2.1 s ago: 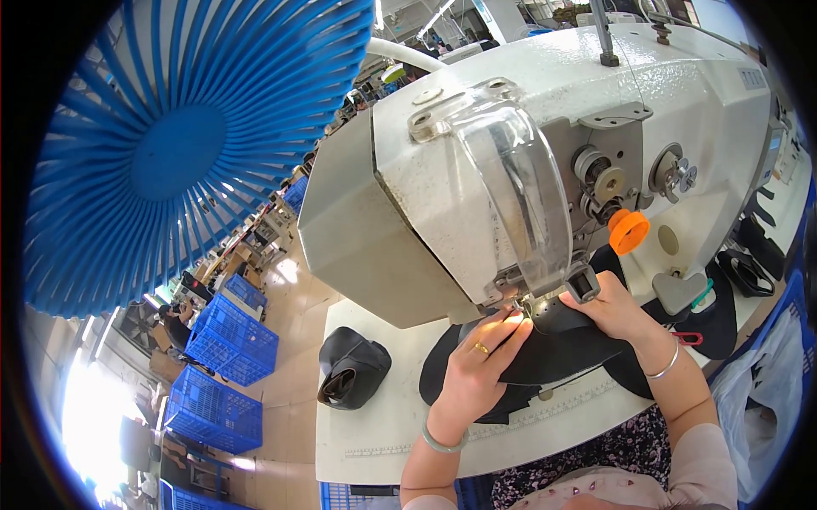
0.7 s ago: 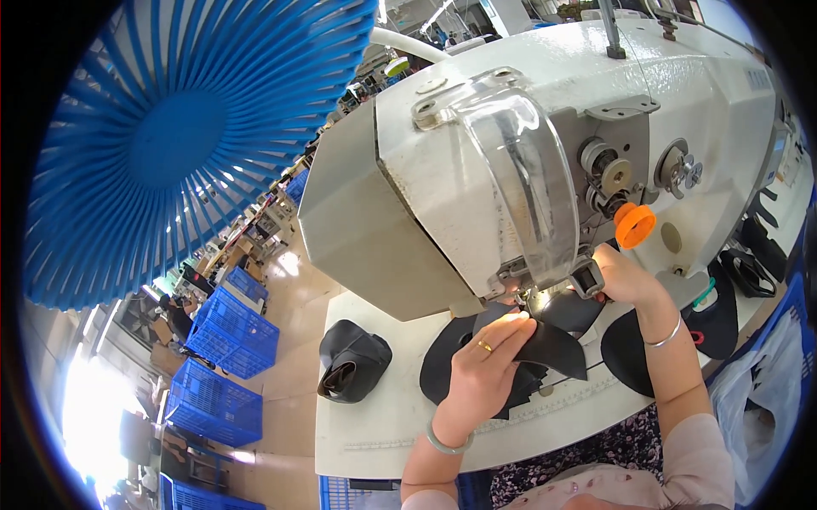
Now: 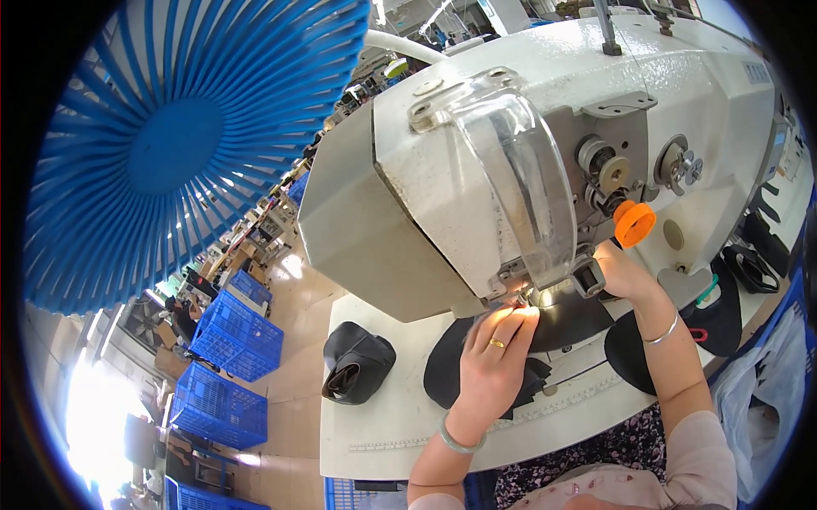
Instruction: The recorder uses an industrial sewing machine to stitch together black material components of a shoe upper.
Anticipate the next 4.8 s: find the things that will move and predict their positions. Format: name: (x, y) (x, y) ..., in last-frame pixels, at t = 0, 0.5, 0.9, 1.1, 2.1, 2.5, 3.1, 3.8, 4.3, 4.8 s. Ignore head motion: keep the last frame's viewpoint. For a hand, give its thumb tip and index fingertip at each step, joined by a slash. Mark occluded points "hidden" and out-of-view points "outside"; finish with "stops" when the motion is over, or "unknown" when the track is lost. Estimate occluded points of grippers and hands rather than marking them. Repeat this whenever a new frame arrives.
right hand: (571, 270)/(588, 277) (571, 272)/(588, 277) (568, 272)/(586, 278) (568, 273)/(587, 277) (569, 288)/(587, 307) (569, 314)/(589, 332) (563, 315)/(575, 340) (556, 306)/(573, 339) (553, 317)/(572, 313) (551, 302)/(573, 294)

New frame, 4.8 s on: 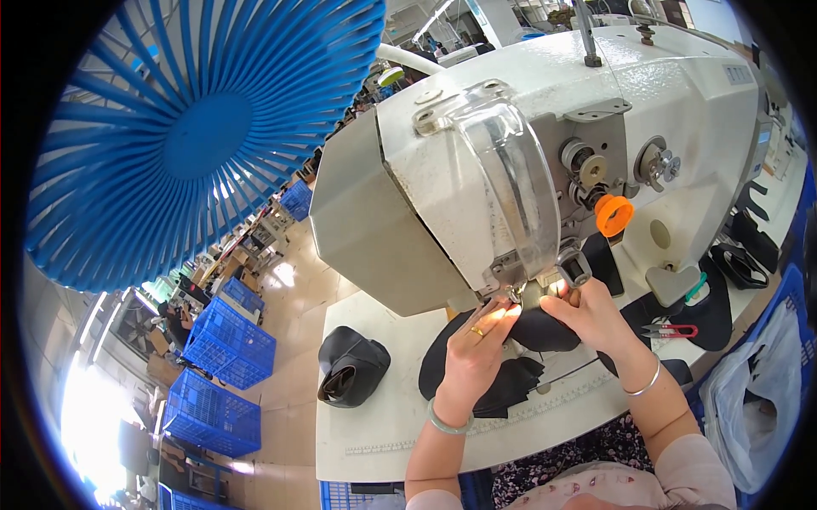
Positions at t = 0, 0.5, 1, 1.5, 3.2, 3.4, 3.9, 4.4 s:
black stitched shoe upper: (543, 326) (541, 328) (547, 323) (550, 317) (550, 295) (548, 299) (547, 299) (550, 306)
left hand: (494, 335)/(514, 312) (499, 324)/(514, 310) (497, 327)/(516, 311) (495, 329)/(513, 312) (504, 321)/(517, 310) (501, 315)/(513, 310) (498, 315)/(507, 305) (495, 321)/(508, 313)
right hand: (544, 301)/(565, 293) (543, 301)/(566, 294) (541, 291)/(562, 289) (539, 292)/(565, 283) (544, 257)/(561, 258) (545, 260)/(560, 260) (542, 256)/(540, 248) (552, 262)/(535, 238)

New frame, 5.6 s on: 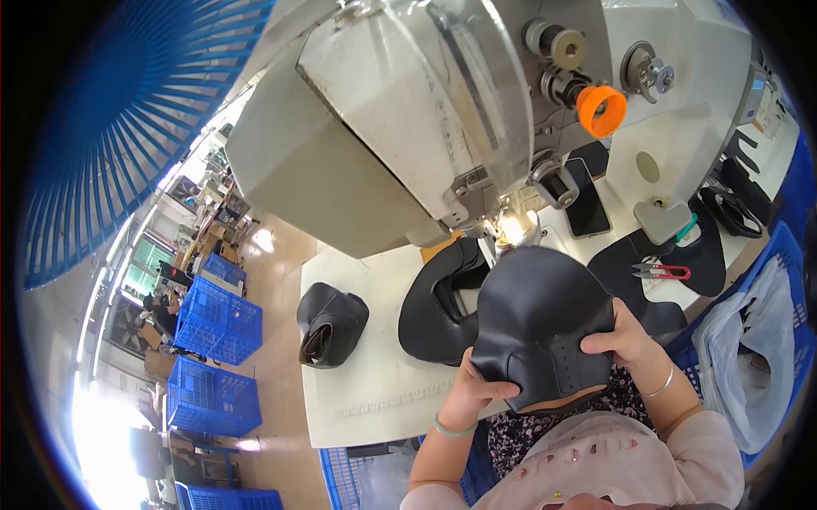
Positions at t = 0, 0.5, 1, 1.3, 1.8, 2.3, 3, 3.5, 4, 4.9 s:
black stitched shoe upper: (541, 325) (531, 345) (535, 352) (537, 352) (538, 356) (527, 347) (330, 327) stops
black shoe quarter with eyelets: (730, 210) (730, 210) (730, 210) (730, 210) (730, 210) (730, 210) (730, 210) (730, 210) (726, 212) (565, 339)
left hand: (521, 393)/(520, 342) (508, 364)/(499, 348) (511, 381)/(498, 350) (525, 382)/(516, 345) (514, 372)/(503, 358) (509, 350)/(501, 342) (285, 340)/(264, 343) (335, 372)/(314, 361) (370, 356)/(358, 342) (549, 356)/(561, 346)
right hand: (582, 348)/(568, 321) (570, 365)/(547, 333) (569, 363)/(551, 347) (566, 355)/(550, 336) (565, 368)/(553, 353) (563, 363)/(540, 331) (586, 346)/(573, 344) (685, 264)/(682, 263) (736, 230)/(741, 223) (587, 328)/(554, 284)

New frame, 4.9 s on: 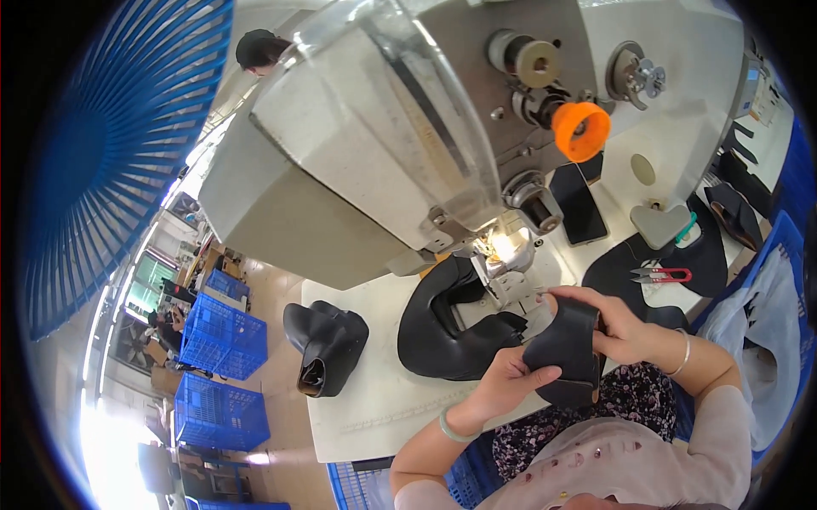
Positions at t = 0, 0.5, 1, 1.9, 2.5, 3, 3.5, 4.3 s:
black shoe quarter with eyelets: (566, 351) (534, 280) (526, 272) (526, 270) (527, 268) (537, 261) (526, 274) (514, 285)
black U-shaped vamp piece: (431, 344) (447, 343) (481, 358) (503, 351) (509, 356) (507, 354) (511, 365) (504, 357)
left hand: (551, 368)/(563, 356) (459, 287)/(448, 268) (488, 308)/(498, 276) (488, 297)/(500, 268) (493, 297)/(502, 266) (485, 301)/(498, 265) (482, 298)/(497, 269) (476, 295)/(492, 268)
right hand: (589, 338)/(554, 294) (573, 280)/(535, 274) (550, 284)/(524, 267) (545, 274)/(520, 261) (543, 263)/(520, 256) (534, 299)/(555, 281) (525, 277)/(543, 321) (523, 265)/(549, 305)

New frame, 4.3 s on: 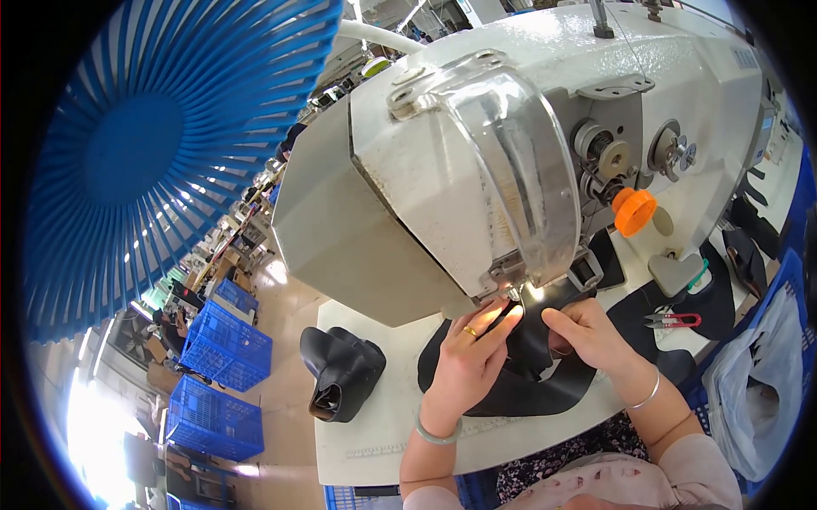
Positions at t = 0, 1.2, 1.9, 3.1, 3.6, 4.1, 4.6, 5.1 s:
black shoe quarter with eyelets: (539, 329) (533, 321) (540, 321) (547, 306) (550, 318) stops
black U-shaped vamp piece: (521, 395) (514, 389) (536, 394) (542, 374) (531, 401) (522, 390) (555, 386) (546, 368)
left hand: (499, 336)/(516, 312) (496, 337)/(514, 310) (513, 336)/(517, 308) (495, 356)/(499, 343) (561, 355)/(558, 329) (509, 356)/(509, 329) (534, 386)/(536, 362) (457, 333)/(459, 311)
right hand: (545, 309)/(566, 348) (542, 297)/(559, 317) (541, 300)/(561, 274) (580, 271)/(575, 267) (564, 310)/(568, 295) (549, 310)/(566, 287) (551, 301)/(564, 290) (552, 299)/(566, 292)

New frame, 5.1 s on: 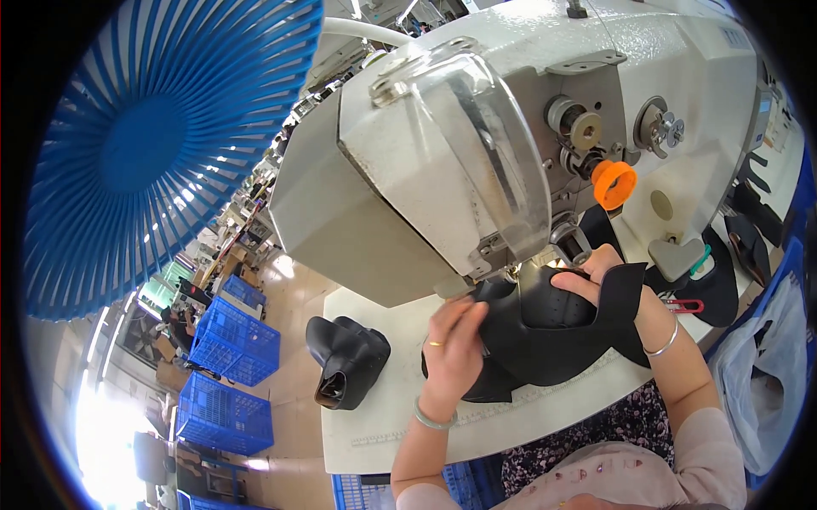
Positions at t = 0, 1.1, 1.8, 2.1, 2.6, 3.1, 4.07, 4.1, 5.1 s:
black shoe quarter with eyelets: (554, 300) (555, 285) (554, 275) (555, 272) (556, 279) (558, 277) (566, 285) (566, 285) (556, 302)
black U-shaped vamp piece: (546, 353) (565, 343) (567, 330) (556, 337) (575, 336) (566, 335) (550, 341) (550, 341) (534, 337)
left hand: (457, 319)/(459, 297) (512, 332)/(522, 295) (499, 328)/(519, 292) (513, 326)/(518, 295) (503, 339)/(527, 302) (494, 330)/(523, 295) (502, 337)/(520, 295) (497, 336)/(520, 294) (495, 343)/(510, 300)
right hand: (552, 284)/(566, 277) (551, 264)/(565, 257) (560, 239)/(576, 237) (550, 246)/(561, 239) (556, 252)/(555, 241) (553, 247)/(565, 242) (554, 248)/(564, 251) (554, 247)/(564, 252) (554, 258)/(564, 259)

